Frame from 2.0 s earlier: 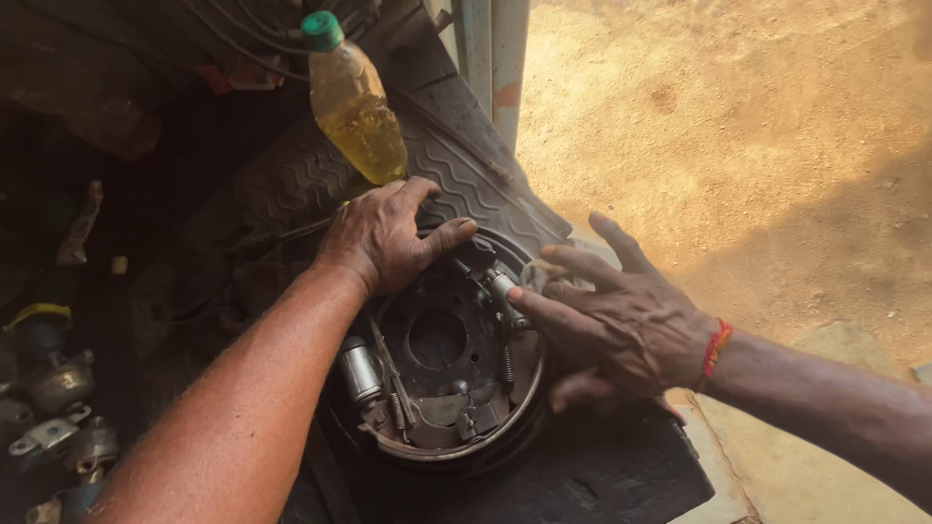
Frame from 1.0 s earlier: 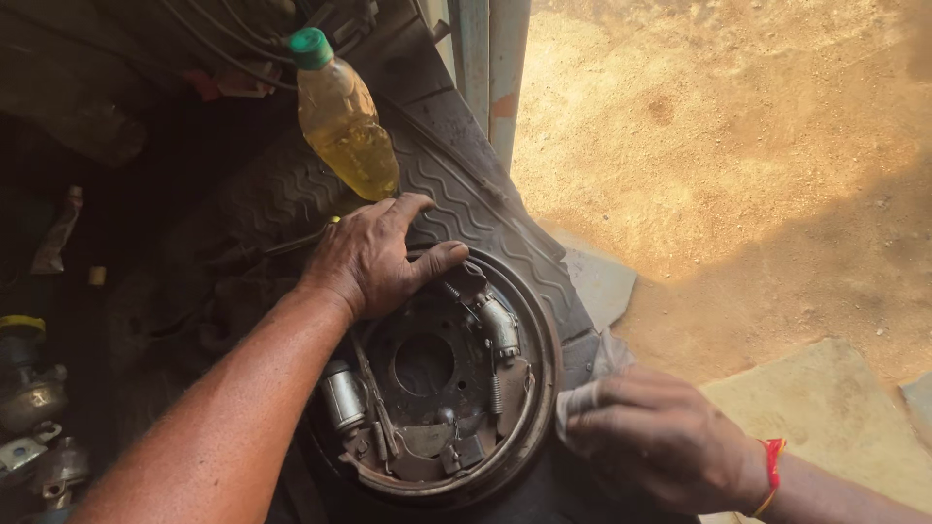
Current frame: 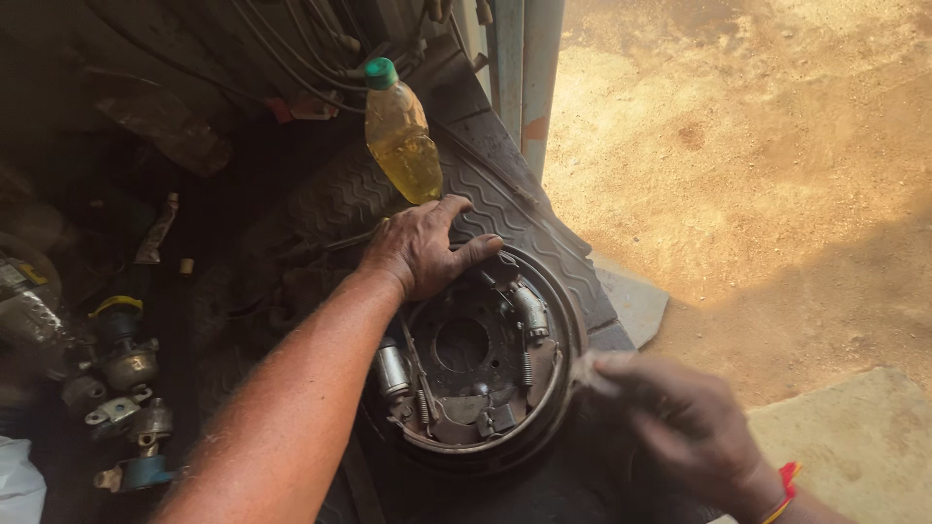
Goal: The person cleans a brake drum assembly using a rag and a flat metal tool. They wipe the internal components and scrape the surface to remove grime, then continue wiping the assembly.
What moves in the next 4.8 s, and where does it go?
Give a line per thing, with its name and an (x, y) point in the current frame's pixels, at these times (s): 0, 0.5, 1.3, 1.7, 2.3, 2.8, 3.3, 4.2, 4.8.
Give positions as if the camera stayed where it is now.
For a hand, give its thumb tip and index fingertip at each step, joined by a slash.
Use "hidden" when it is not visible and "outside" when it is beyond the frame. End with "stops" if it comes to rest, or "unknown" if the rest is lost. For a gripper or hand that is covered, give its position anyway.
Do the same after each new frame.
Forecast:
dirty grey rag: (597, 373) (537, 343) (561, 400) (559, 338) (563, 330) (560, 333) (558, 331) (609, 360) (579, 319)
left hand: (504, 242)/(462, 199) (497, 243)/(458, 199) (497, 236)/(460, 193) (501, 240)/(465, 197) (505, 278)/(479, 206) (488, 295)/(486, 228) (483, 287)/(484, 230) (453, 284)/(403, 259) (474, 304)/(450, 221)
right hand: (620, 388)/(600, 348) (574, 340)/(542, 333) (587, 422)/(555, 383) (566, 365)/(550, 324) (572, 364)/(556, 321) (570, 361)/(557, 322) (571, 360)/(553, 319) (623, 344)/(618, 308) (547, 328)/(548, 301)

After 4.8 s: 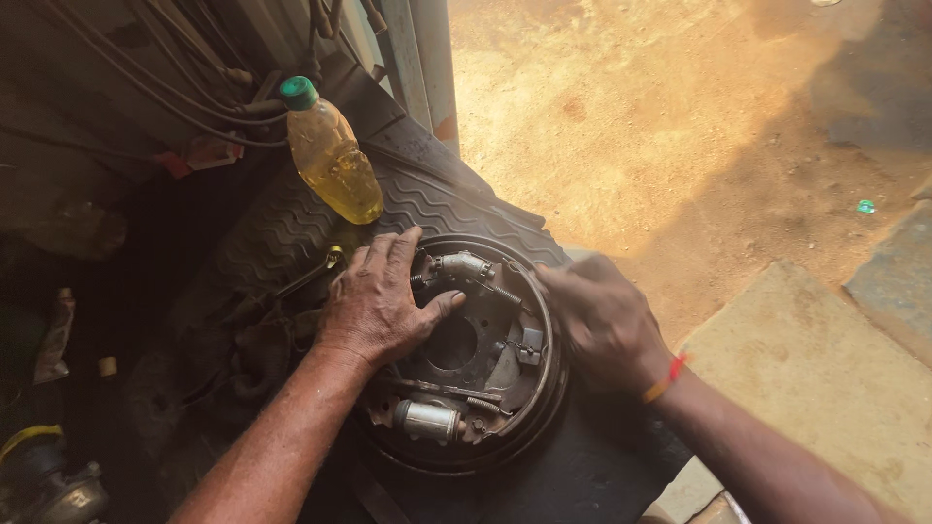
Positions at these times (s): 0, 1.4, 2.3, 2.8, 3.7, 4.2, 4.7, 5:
round drum brake assembly: (451, 354) (447, 355) (451, 349) (447, 347) (447, 351) (451, 351) (432, 379) (425, 381)
dirty grey rag: (568, 279) (543, 308) (511, 408) (513, 381) (552, 392) (571, 386) (455, 310) (372, 358)
left hand: (459, 298)/(411, 225) (448, 264)/(404, 237) (441, 262)/(402, 239) (441, 262)/(405, 235) (442, 266)/(405, 237) (434, 256)/(400, 221) (352, 380)/(329, 317) (331, 376)/(336, 318)
right hand: (540, 297)/(533, 271) (518, 312)/(513, 308) (505, 429)/(491, 405) (510, 387)/(508, 369) (550, 365)/(539, 322) (558, 325)/(550, 303) (490, 334)/(478, 325) (371, 396)/(365, 370)

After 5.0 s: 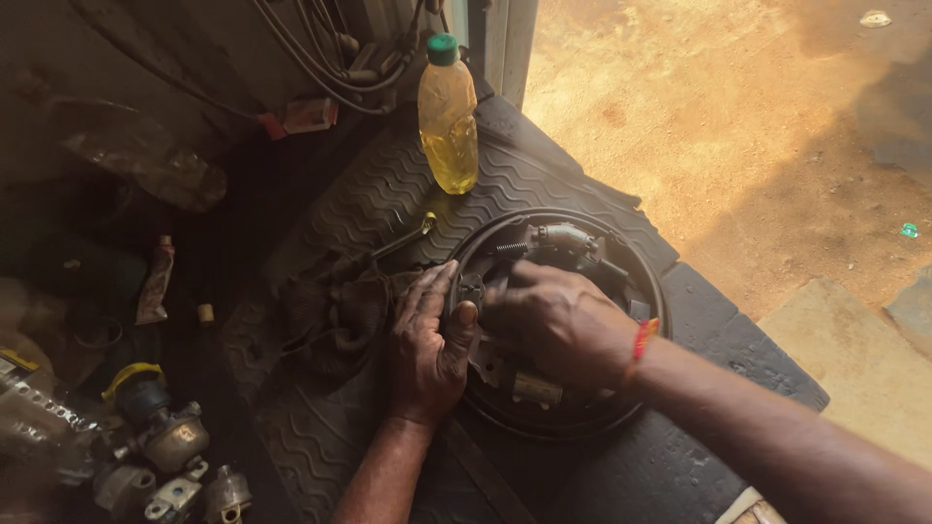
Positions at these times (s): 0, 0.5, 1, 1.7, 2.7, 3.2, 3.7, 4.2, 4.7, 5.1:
dirty grey rag: (498, 300) (496, 299) (505, 293) (569, 397) (548, 333) (548, 333) (548, 333) (548, 333) (524, 323) (521, 326)
long flat metal blade: (488, 480) (488, 480) (488, 480) (488, 480) (488, 480) (459, 443) (419, 406) (654, 372) (577, 303) (562, 305)
left hand: (471, 310)/(453, 264) (460, 301)/(452, 263) (442, 296)/(442, 261) (510, 417)/(492, 379) (460, 411)/(406, 397) (415, 372)/(373, 327) (319, 350)/(297, 329) (487, 256)/(480, 229) (478, 267)/(474, 233) (474, 266)/(473, 234)
right hand: (494, 337)/(486, 313) (503, 338)/(486, 311) (542, 310)/(511, 288) (642, 365)/(631, 322) (569, 495)/(549, 467) outside/(514, 501) (504, 515)/(474, 438) (684, 441)/(667, 368) (593, 342)/(566, 281) (594, 352)/(568, 296)

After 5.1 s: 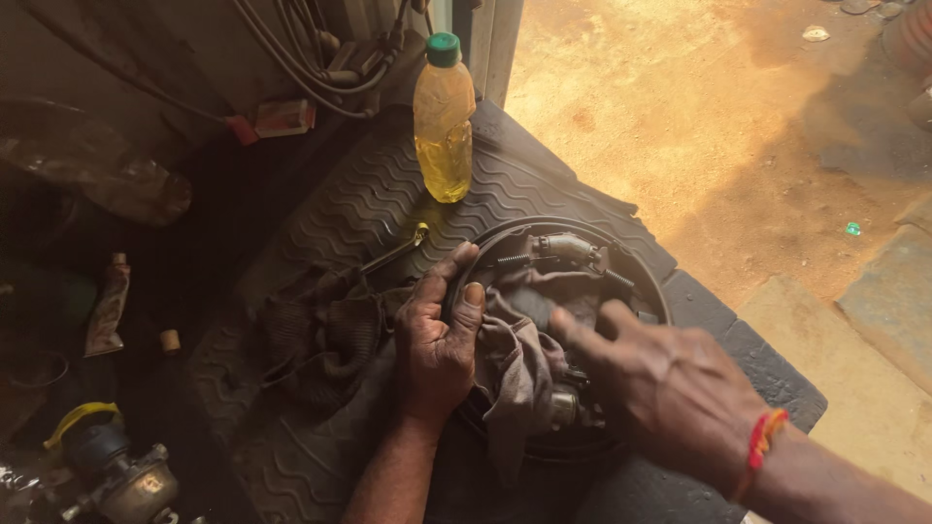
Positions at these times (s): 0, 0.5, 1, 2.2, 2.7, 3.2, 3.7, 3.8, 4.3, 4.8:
dirty grey rag: (524, 349) (522, 358) (520, 355) (517, 350) (512, 348) (544, 335) (557, 282) (558, 280) (562, 292) (578, 309)
long flat metal blade: (561, 323) (559, 318) (588, 322) (593, 316) (557, 306) (637, 337) (718, 367) (733, 368) (696, 386) (782, 381)
left hand: (477, 288)/(473, 252) (479, 286)/(477, 250) (478, 288)/(472, 252) (473, 288)/(470, 250) (468, 285)/(461, 247) (514, 324)/(504, 275) (605, 347)/(593, 289) (605, 349)/(592, 288) (641, 379)/(601, 302) (644, 407)/(605, 322)
right hand: (602, 375)/(571, 315) (600, 358)/(545, 297) (622, 364)/(584, 307) (627, 367)/(591, 296) (591, 354)/(564, 293) (676, 397)/(642, 320) (726, 422)/(709, 365) (734, 412)/(710, 351) (692, 436)/(678, 368) (760, 366)/(735, 314)

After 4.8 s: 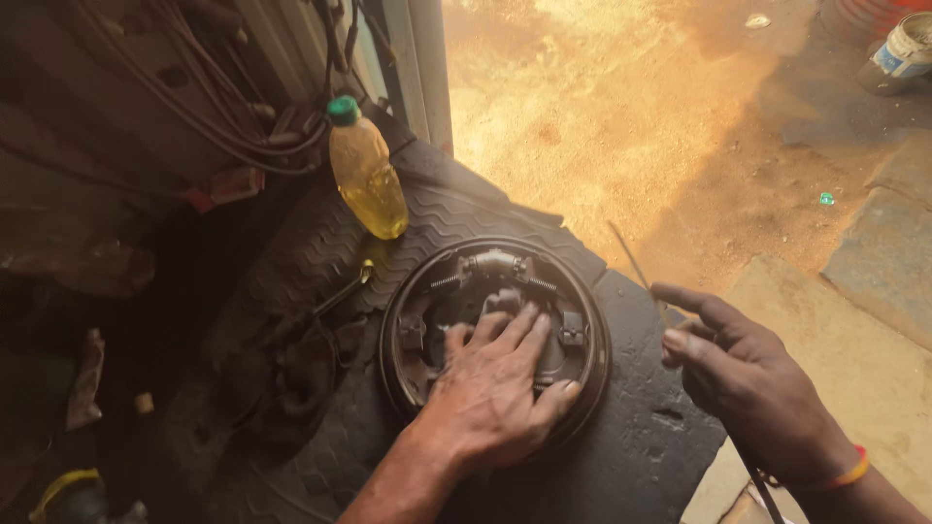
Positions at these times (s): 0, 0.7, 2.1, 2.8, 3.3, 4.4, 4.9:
round drum brake assembly: (495, 349) (495, 349) (497, 330) (509, 331) (503, 327) (509, 331) (519, 326)
dirty grey rag: (504, 309) (521, 326) (519, 297) (496, 335) (503, 306) (535, 311) (322, 281)
long flat metal blade: (684, 349) (583, 246) (590, 261) (594, 259) (589, 253) (590, 257) (654, 199)
left hand: (572, 391)/(538, 317) (580, 359)/(542, 297) (543, 276)/(532, 277) (438, 284)/(430, 292) (500, 287)/(500, 285) (539, 320)/(540, 315) (252, 262)/(269, 234)
right hand: (672, 338)/(653, 292) (571, 233)/(566, 192) (574, 228)/(556, 193) (576, 227)/(559, 192) (573, 226)/(557, 194) (575, 230)/(558, 193) (658, 166)/(641, 146)

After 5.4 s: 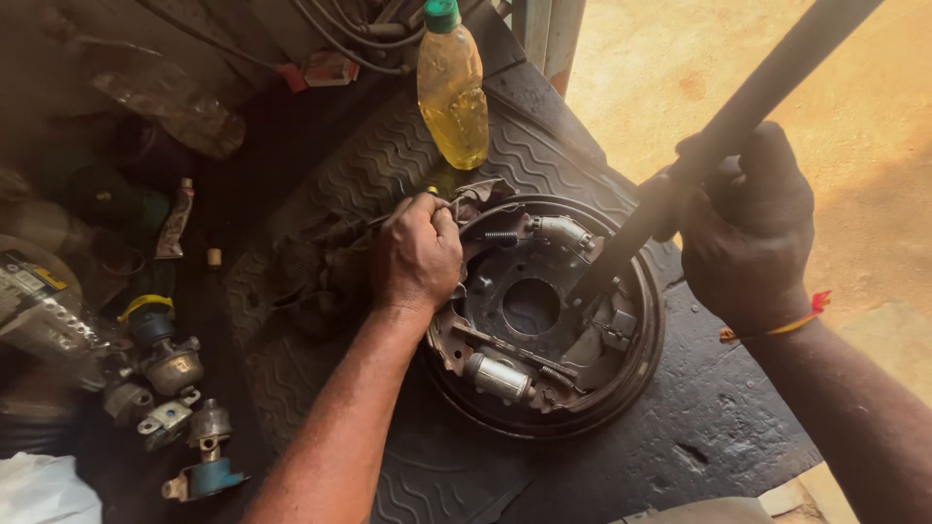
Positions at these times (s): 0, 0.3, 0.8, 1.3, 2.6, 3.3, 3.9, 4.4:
round drum brake assembly: (542, 314) (536, 312) (535, 317) (531, 316) (663, 322) (657, 315) (652, 309) (661, 311)
dirty grey rag: (469, 208) (467, 203) (469, 204) (471, 205) (553, 252) (553, 202) stops
long flat metal blade: (706, 153) (680, 182) (677, 196) (666, 204) (837, 245) (845, 233) (823, 196) (832, 173)
left hand: (438, 205)/(443, 208) (438, 203)/(441, 209) (438, 204)/(441, 210) (438, 206)/(440, 212) (562, 273)/(546, 276) (553, 208)/(536, 218) stops
right hand: (674, 170)/(691, 159) (653, 202)/(671, 178) (661, 205)/(679, 185) (652, 213)/(672, 193) (760, 275)/(773, 256) (779, 239)/(795, 215) (766, 210)/(764, 194) (758, 213)/(748, 201)

